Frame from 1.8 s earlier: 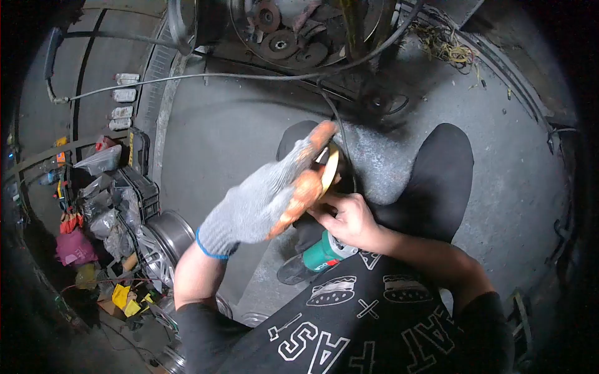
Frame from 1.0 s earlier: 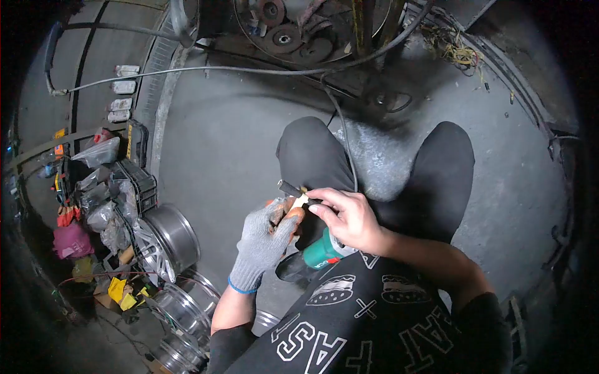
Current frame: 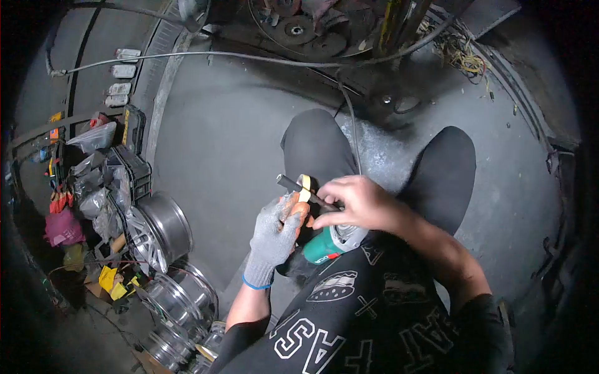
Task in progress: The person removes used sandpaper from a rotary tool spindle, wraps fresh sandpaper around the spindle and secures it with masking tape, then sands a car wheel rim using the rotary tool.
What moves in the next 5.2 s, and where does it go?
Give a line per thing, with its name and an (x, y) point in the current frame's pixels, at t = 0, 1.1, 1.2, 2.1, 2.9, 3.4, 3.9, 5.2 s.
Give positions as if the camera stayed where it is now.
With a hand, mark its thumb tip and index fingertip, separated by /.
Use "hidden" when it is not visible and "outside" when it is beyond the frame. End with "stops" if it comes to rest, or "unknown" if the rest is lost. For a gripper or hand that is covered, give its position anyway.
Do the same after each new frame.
roll of masking tape: (305, 191) (310, 197) (312, 197) (316, 191) (317, 191) (308, 193) (305, 193) (247, 139)
left hand: (300, 211)/(303, 211) (310, 227)/(313, 223) (311, 222)/(313, 219) (320, 223)/(320, 214) (325, 215)/(317, 207) (315, 217)/(313, 204) (310, 217)/(306, 204) (268, 159)/(263, 149)
right hand: (321, 209)/(326, 199) (325, 221)/(327, 208) (331, 227)/(329, 232) (338, 227)/(328, 228) (336, 221)/(334, 225) (328, 221)/(330, 207) (326, 220)/(328, 202) (314, 216)/(319, 217)

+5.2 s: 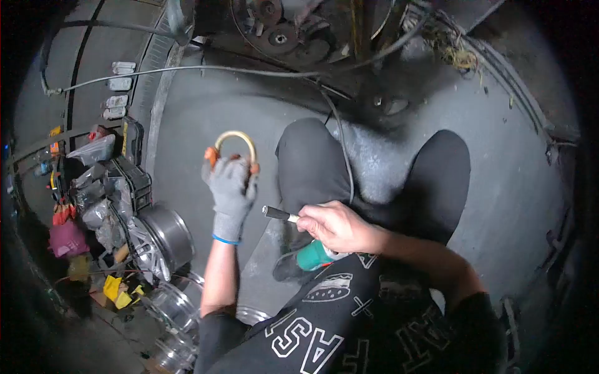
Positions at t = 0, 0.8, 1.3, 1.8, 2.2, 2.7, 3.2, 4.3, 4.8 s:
green and silver rotary grinder with sanding spindle: (321, 251) (316, 278) hidden hidden hidden hidden hidden hidden hidden
left hand: (256, 170)/(250, 161) (240, 167)/(243, 165) unknown
right hand: (300, 225)/(305, 225) (313, 230)/(321, 225) unknown

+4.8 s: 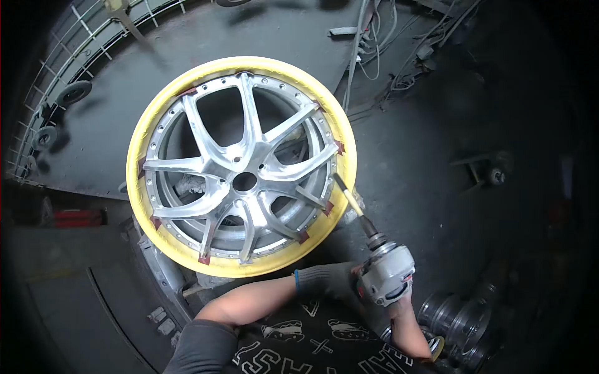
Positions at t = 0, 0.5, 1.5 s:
green and silver rotary grinder with sanding spindle: (385, 273) (390, 218) (376, 204)
left hand: (361, 311)/(381, 285) (375, 216)/(368, 209) (365, 233)/(354, 219)
right hand: (379, 302)/(372, 260) (400, 259)/(384, 203) (391, 217)/(378, 177)

